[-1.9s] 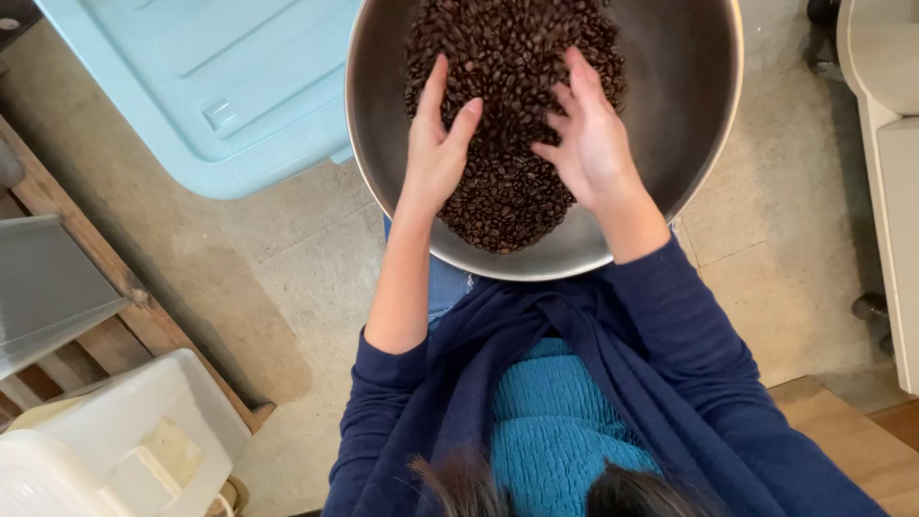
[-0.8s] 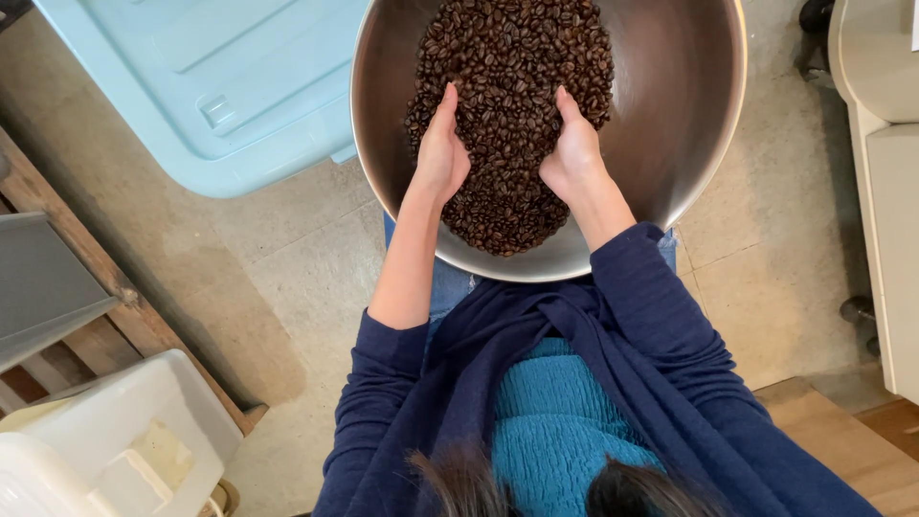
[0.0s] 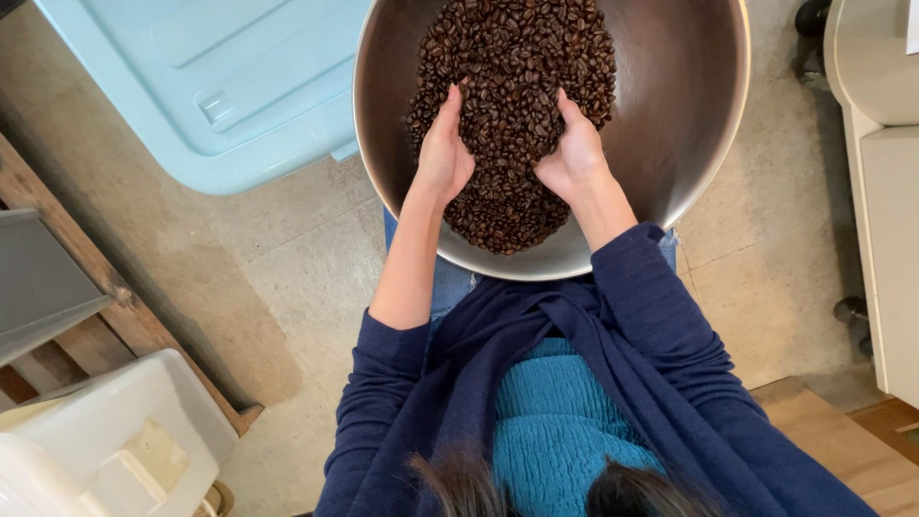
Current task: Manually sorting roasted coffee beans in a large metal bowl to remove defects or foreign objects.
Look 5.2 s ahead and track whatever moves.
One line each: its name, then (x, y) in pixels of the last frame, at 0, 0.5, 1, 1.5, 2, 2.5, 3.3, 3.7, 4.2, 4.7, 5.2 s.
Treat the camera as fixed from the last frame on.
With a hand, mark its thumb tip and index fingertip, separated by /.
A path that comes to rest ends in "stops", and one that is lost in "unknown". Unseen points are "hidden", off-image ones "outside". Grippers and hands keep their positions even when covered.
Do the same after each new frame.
left hand: (453, 94)/(476, 85) (454, 94)/(472, 84) (453, 94)/(471, 84) (449, 92)/(479, 73) (449, 93)/(482, 78) (444, 92)/(482, 73) (445, 94)/(481, 75) (443, 107)/(458, 76) (433, 139)/(436, 105) (434, 141)/(435, 107) (439, 145)/(439, 108)
right hand: (560, 92)/(527, 85) (563, 91)/(529, 85) (565, 91)/(533, 84) (567, 90)/(531, 82) (569, 91)/(531, 80) (569, 91)/(533, 80) (579, 90)/(555, 79) (586, 111)/(587, 79) (524, 155)/(505, 145) (533, 145)/(525, 121) (522, 223)/(505, 203)

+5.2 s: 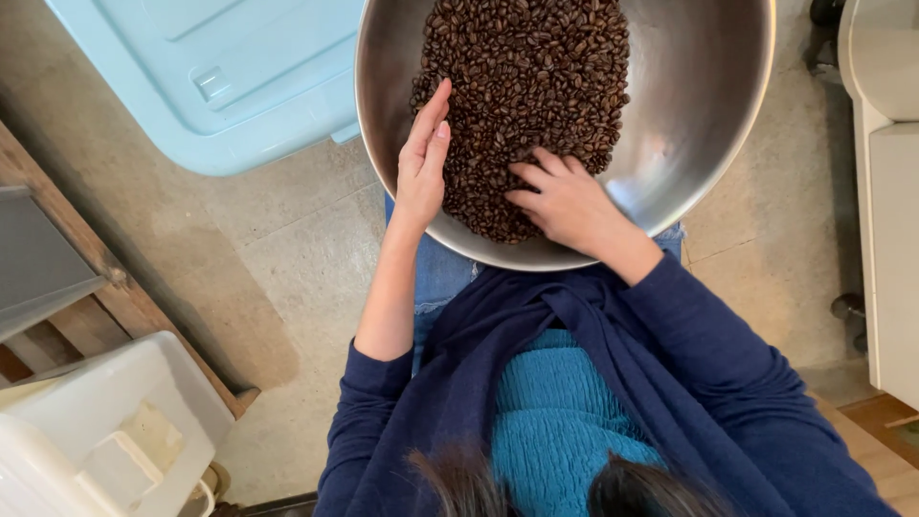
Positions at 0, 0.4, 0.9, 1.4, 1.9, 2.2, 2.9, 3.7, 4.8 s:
left hand: (446, 127)/(447, 87) (452, 133)/(460, 95) (449, 132)/(453, 95) (455, 134)/(458, 99) (442, 128)/(454, 97) (441, 127)/(452, 95) (446, 133)/(453, 102) stops
right hand: (529, 211)/(511, 189) (593, 160)/(582, 150) (618, 105)/(606, 84) (615, 111)/(611, 93) (610, 124)/(610, 114) (578, 207)/(576, 206) (523, 259)/(499, 235) (498, 195)/(492, 180) (511, 175)/(505, 173)

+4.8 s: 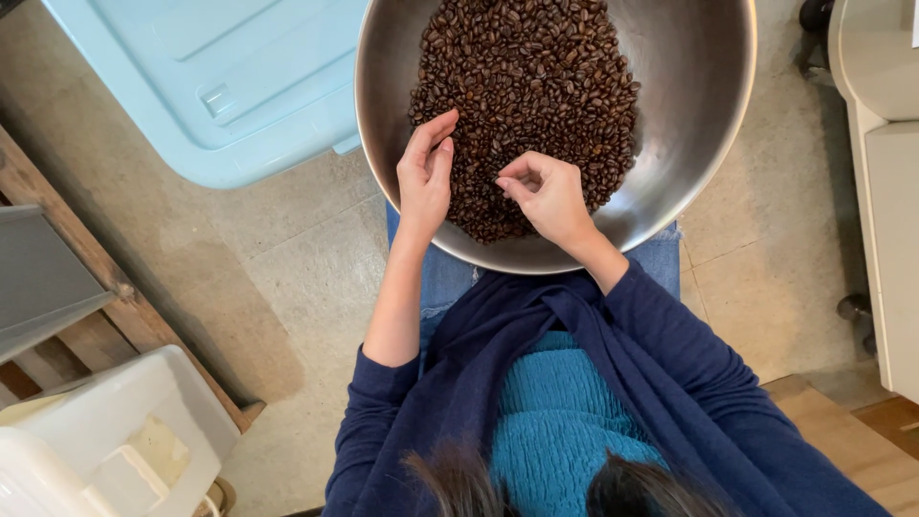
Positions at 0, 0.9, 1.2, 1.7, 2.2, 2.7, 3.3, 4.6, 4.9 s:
left hand: (445, 142)/(454, 115) (435, 143)/(446, 113) (421, 141)/(423, 106) (423, 137)/(422, 102) (423, 138)/(420, 104) (424, 139)/(422, 106) (427, 139)/(425, 106) stops
right hand: (507, 183)/(501, 181) outside (485, 223)/(464, 212) (462, 169)/(464, 147) (567, 72)/(558, 35) (570, 149)/(579, 98) (561, 171)/(569, 100) (474, 184)/(455, 135) (502, 152)/(495, 132)

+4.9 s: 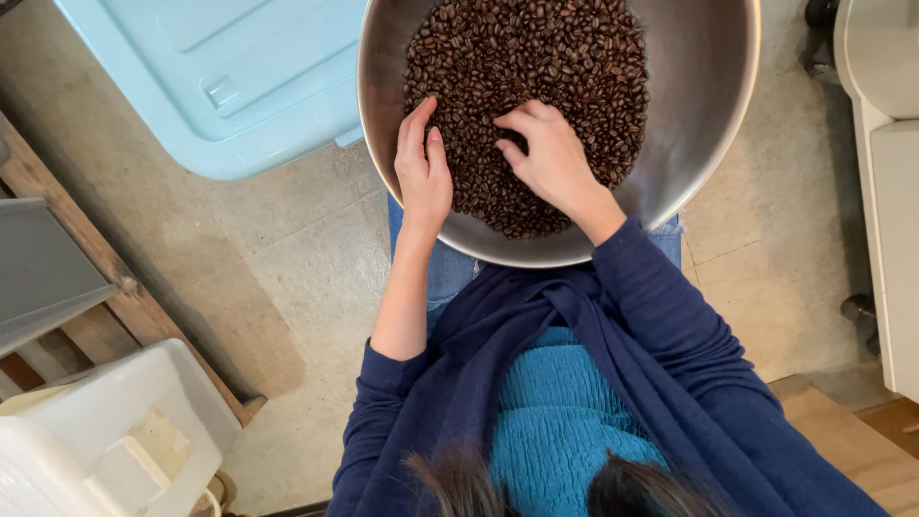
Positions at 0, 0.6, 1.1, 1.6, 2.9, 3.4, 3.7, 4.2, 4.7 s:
right hand: (504, 146)/(498, 126) (504, 42)/(505, 17) (501, 46)/(493, 41) outside outside (504, 81)/(512, 52) (477, 166)/(468, 146) (567, 187)/(551, 175) (591, 152)/(583, 149)

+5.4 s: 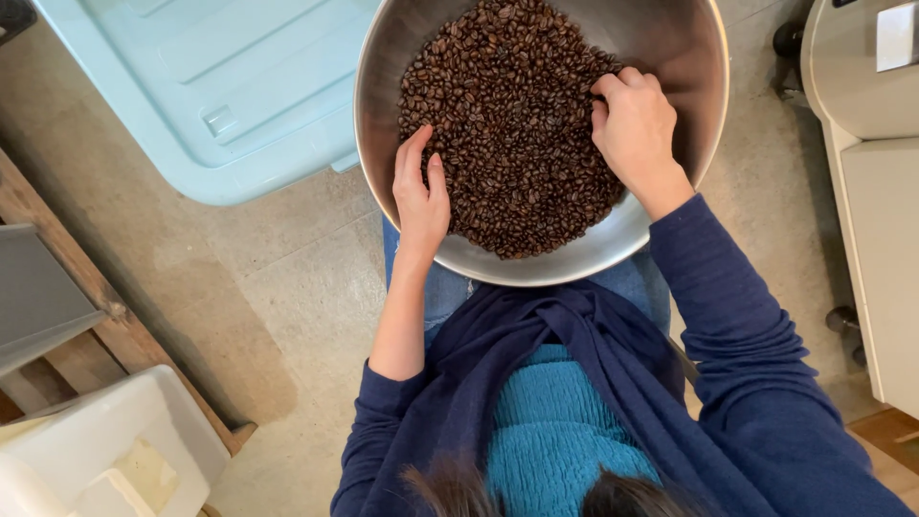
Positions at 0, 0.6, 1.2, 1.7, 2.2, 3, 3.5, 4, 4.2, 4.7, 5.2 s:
single roasted coffee bean: hidden hidden hidden hidden hidden (548, 140) (492, 17) hidden hidden hidden hidden
left hand: (434, 159)/(429, 129) (433, 159)/(430, 129) (434, 159)/(431, 129) (435, 158)/(432, 129) (434, 157)/(433, 126) (431, 154)/(433, 122) (434, 159)/(431, 130) (437, 154)/(422, 122) (457, 143)/(434, 130) (445, 117)/(444, 125) (440, 134)/(466, 123)
right hand: (603, 105)/(601, 93) (596, 103)/(591, 91) (607, 116)/(598, 104) (586, 163)/(575, 152) (575, 170)/(573, 166) (558, 136)/(546, 139) (512, 24)/(502, 42) (592, 128)/(595, 114) (567, 117)/(563, 123) (525, 97)/(524, 114) (519, 134)/(516, 100)

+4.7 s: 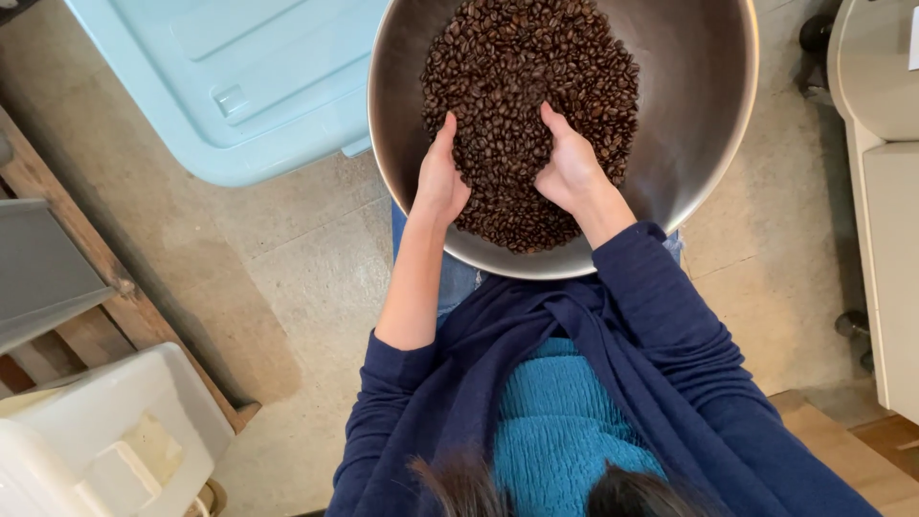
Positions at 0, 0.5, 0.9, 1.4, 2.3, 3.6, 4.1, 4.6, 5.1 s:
left hand: (455, 102)/(453, 111) (449, 120)/(476, 110) (452, 115)/(464, 110) (453, 117)/(463, 109) (455, 122)/(471, 112) (453, 124)/(477, 113) stops
right hand: (539, 84)/(536, 103) (530, 123)/(529, 87) (503, 129)/(500, 111) (496, 123)/(498, 114) (521, 129)/(523, 128) (511, 137)/(507, 134) (534, 105)/(517, 101) (509, 85)/(501, 75) (499, 84)/(496, 77)

